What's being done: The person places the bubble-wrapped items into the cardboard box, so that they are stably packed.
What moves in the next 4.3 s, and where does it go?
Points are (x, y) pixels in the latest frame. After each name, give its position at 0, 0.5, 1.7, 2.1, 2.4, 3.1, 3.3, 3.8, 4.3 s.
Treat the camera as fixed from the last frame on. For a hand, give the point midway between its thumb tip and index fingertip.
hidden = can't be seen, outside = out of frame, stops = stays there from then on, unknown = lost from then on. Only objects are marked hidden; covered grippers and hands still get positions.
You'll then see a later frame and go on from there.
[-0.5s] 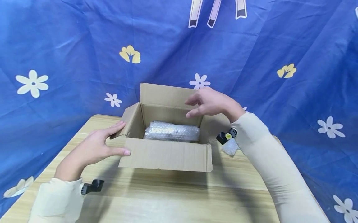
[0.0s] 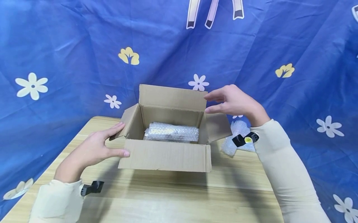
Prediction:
right hand: (196, 105) (215, 106) (231, 126) (226, 132) (226, 133) (226, 134) (226, 136) (226, 142) (220, 141)

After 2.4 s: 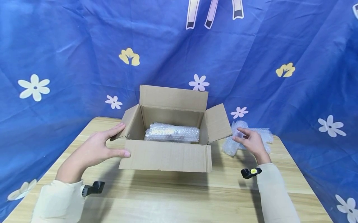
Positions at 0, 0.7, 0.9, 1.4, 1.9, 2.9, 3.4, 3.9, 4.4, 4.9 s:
bubble-wrapped item with pink contents: (234, 138) (235, 138) (235, 138) (233, 141) (230, 145) (243, 143) (252, 133) (261, 125) (258, 114) (255, 105)
right hand: (226, 133) (227, 135) (227, 136) (227, 143) (221, 142) (240, 142) (252, 134) (262, 124) (259, 113) (258, 102)

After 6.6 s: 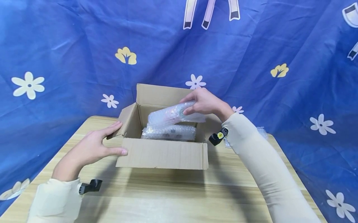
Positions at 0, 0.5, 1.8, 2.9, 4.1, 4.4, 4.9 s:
bubble-wrapped item with pink contents: (175, 115) (165, 124) (170, 138) stops
right hand: (172, 109) (160, 117) (164, 125) (208, 108) (244, 125) (245, 132) (245, 138)

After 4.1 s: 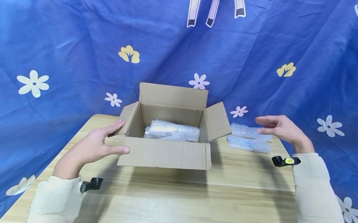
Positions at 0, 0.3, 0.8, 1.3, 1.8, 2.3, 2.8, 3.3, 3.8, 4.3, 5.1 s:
slim bubble-wrapped item: (249, 144) (249, 144) (249, 144) (249, 144) (247, 144) (245, 147) (246, 148) (250, 145) (254, 137) (263, 124) (248, 107)
right hand: (248, 126) (250, 132) (249, 139) (244, 144) (242, 148) (238, 150) (239, 152) (243, 147) (246, 139) (258, 127) (242, 110)

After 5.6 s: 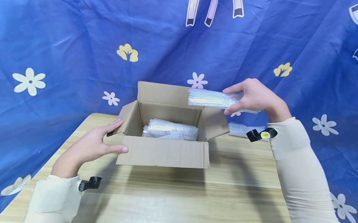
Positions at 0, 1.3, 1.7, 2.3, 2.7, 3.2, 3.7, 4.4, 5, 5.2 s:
slim bubble-wrapped item: (220, 100) (176, 113) (172, 117) (174, 123) stops
right hand: (215, 103) (168, 114) (165, 120) (167, 112) (182, 107) (205, 104) (225, 109) (236, 120) (239, 128) (238, 131)

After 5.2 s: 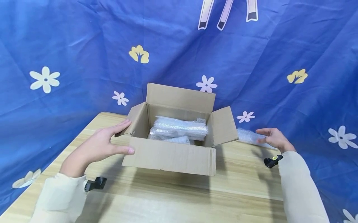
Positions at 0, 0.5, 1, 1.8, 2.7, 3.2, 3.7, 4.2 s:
long bubble-wrapped item: (256, 139) (254, 138) (253, 140) (254, 146) (254, 149) (259, 146) (268, 140) (276, 130)
right hand: (247, 137) (248, 139) (247, 142) (245, 146) (245, 150) (249, 146) (260, 141) (268, 132)

